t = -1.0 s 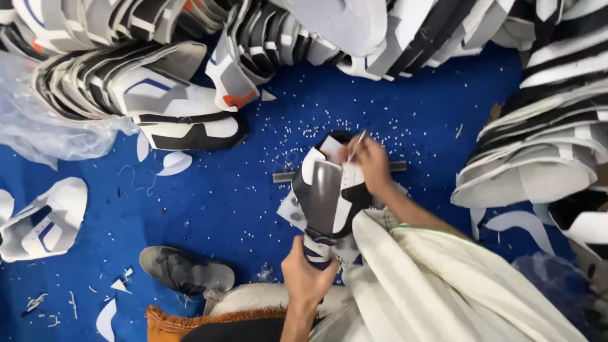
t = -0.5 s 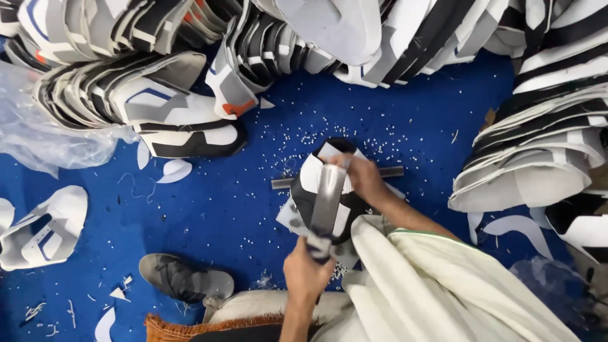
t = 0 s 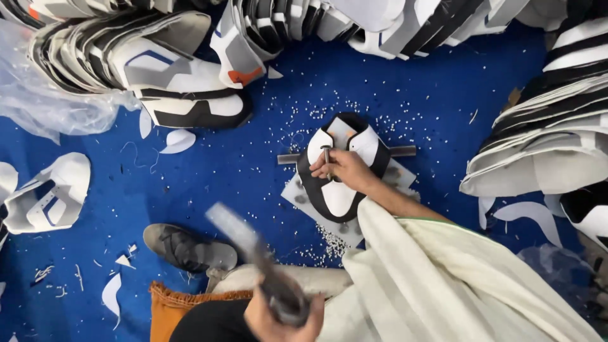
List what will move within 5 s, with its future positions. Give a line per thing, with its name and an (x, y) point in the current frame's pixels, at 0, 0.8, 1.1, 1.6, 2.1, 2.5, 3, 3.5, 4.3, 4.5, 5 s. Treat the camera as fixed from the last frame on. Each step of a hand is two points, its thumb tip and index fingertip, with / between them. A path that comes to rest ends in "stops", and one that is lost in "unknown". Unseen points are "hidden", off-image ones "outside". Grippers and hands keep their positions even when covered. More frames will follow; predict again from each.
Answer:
flat metal striking bar with wrapped handle: (258, 258) (280, 313) (299, 214) (294, 210) (286, 213) (303, 201) (306, 203) (290, 269) stops
small metal hole punch: (327, 157) (328, 153) (333, 152) (328, 145) (331, 133) (323, 142) (368, 138) (409, 134) (419, 141) (395, 150) (399, 162)
black and white shoe upper: (195, 108) (195, 108) (195, 108) (195, 108) (195, 108) (195, 108) (195, 108) (195, 108) (188, 112) (221, 171) (349, 170)
left hand: (317, 288)/(293, 279) (324, 280)/(300, 273) (322, 251)/(304, 242) (318, 243)/(301, 240) (319, 241)/(300, 236) (319, 236)/(300, 229) (317, 236)/(297, 226) (301, 207)/(276, 203) (178, 120)/(184, 123) (205, 168)/(201, 158) (314, 198)/(292, 176)
right hand: (321, 164)/(317, 165) (325, 161)/(319, 163) (327, 161)/(322, 160) (322, 151)/(317, 154) (325, 140)/(320, 142) (327, 152)/(317, 143) (324, 152)/(317, 140) (400, 142)/(391, 134) (422, 142)/(414, 138) (401, 142)/(392, 139) (390, 171)/(380, 171)

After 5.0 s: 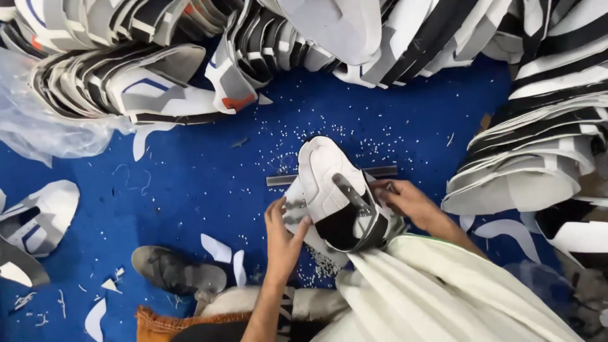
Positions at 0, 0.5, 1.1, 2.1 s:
flat metal striking bar with wrapped handle: (285, 309) (285, 309) (285, 309) (231, 256)
small metal hole punch: (388, 188) (373, 119) hidden (331, 192)
black and white shoe upper: (340, 195) (325, 136) (330, 185) (329, 185)
left hand: (307, 222)/(286, 200) (295, 137)/(294, 115) (327, 242)/(323, 219) (287, 322)/(241, 282)
right hand: (378, 196)/(369, 196) (352, 143)/(343, 119) (360, 221)/(347, 196) (329, 196)/(319, 188)

